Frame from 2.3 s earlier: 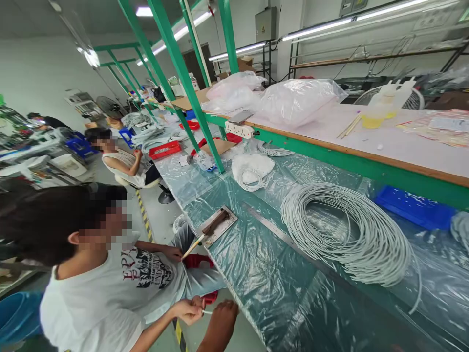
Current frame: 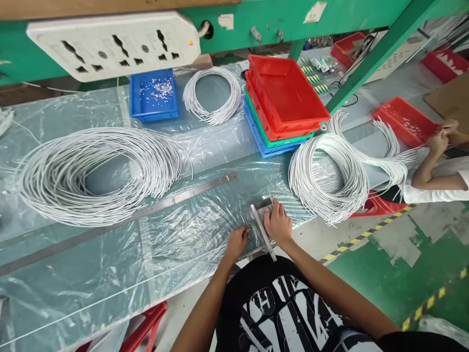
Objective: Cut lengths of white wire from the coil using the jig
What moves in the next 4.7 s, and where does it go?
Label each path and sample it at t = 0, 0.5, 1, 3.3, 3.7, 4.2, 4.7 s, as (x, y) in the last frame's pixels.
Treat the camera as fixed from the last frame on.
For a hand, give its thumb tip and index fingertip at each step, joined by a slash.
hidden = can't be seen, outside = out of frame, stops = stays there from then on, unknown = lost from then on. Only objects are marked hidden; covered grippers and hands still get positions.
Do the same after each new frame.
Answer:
metal jig plate: (262, 227) (262, 228) (261, 232) hidden hidden (227, 264) (252, 238)
length of white wire: (121, 293) (117, 295) (106, 307) hidden hidden hidden hidden
right hand: (269, 209)/(274, 198) (268, 210)/(275, 199) (267, 213)/(274, 203) (103, 157)/(112, 161) (154, 222)/(158, 214) (168, 264)/(172, 254) (261, 213)/(266, 205)

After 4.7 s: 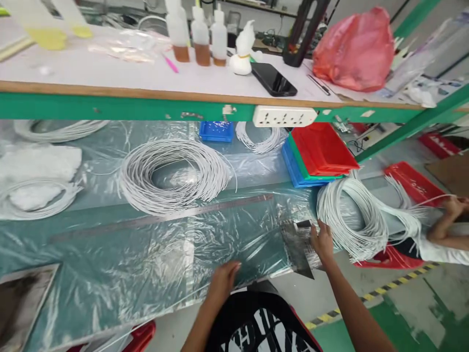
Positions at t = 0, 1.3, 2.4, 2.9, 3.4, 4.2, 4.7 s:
length of white wire: (161, 313) (185, 279) (222, 289) (203, 272) (183, 254) hidden hidden
left hand: (237, 266)/(240, 267) (295, 250)/(295, 252) (322, 248)/(320, 247) unknown
right hand: (311, 224)/(312, 220) (311, 224)/(314, 222) (301, 259)/(293, 243) unknown

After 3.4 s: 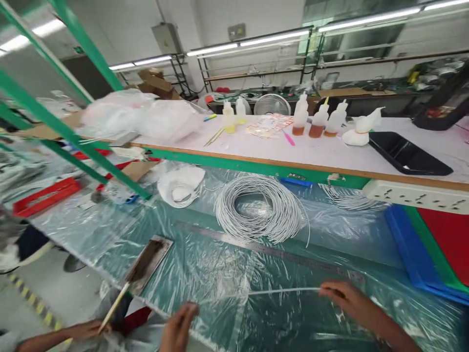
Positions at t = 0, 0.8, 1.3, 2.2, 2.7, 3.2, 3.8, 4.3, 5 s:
length of white wire: hidden hidden outside outside outside outside (262, 311) (257, 322) outside
left hand: (192, 304)/(195, 314) (228, 223)/(226, 219) outside outside outside outside outside outside unknown
right hand: (319, 293)/(327, 311) (288, 219)/(288, 212) unknown

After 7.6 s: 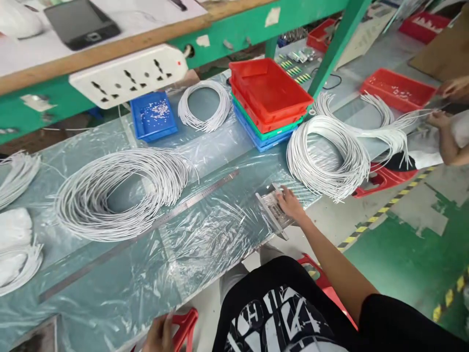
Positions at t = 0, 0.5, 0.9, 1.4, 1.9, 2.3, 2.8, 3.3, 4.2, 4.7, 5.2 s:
metal jig plate: (273, 209) (272, 210) (271, 209) (271, 210) (275, 214) (248, 232) (248, 232) (248, 232) (248, 232) (248, 232) (269, 212)
length of white wire: (139, 342) (207, 287) (204, 270) (176, 271) (165, 281) outside outside (68, 259) hidden hidden hidden
length of white wire: hidden hidden hidden hidden hidden hidden hidden hidden outside outside (137, 320)
left hand: (181, 304)/(182, 308) (261, 216)/(264, 219) (264, 211)/(267, 216) (264, 213)/(268, 216) (265, 219)/(269, 221) (219, 249)/(231, 247) unknown
right hand: (278, 190)/(281, 185) (277, 189)/(279, 191) (277, 189)/(279, 192) (276, 191)/(279, 193) (278, 196)/(281, 197) (233, 264)/(227, 247) outside (162, 196)/(175, 202) (185, 240)/(188, 232) (219, 234)/(220, 225) (280, 194)/(279, 191)

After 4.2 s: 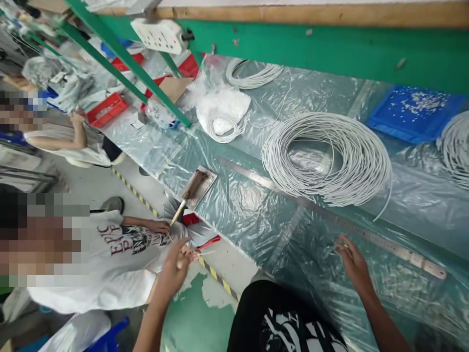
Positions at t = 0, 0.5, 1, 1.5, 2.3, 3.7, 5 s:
length of white wire: (192, 250) (210, 255) (310, 282) (359, 327) (364, 300) outside hidden
left hand: (189, 253)/(190, 241) (214, 261)/(212, 258) (407, 313)/(382, 298) outside outside unknown
right hand: (341, 247)/(338, 236) (419, 322)/(410, 303) outside outside outside outside (380, 154)/(380, 147)

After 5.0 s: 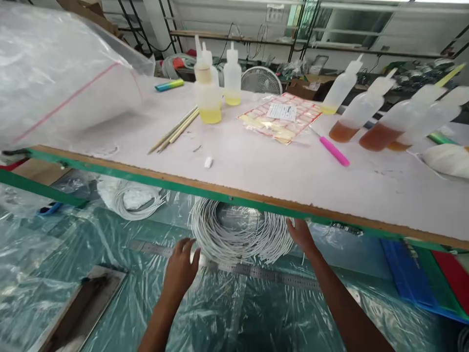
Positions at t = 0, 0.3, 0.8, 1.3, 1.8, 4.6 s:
left hand: (198, 245)/(196, 237) outside outside outside outside unknown
right hand: (287, 217)/(286, 208) (315, 313)/(311, 294) outside outside outside unknown

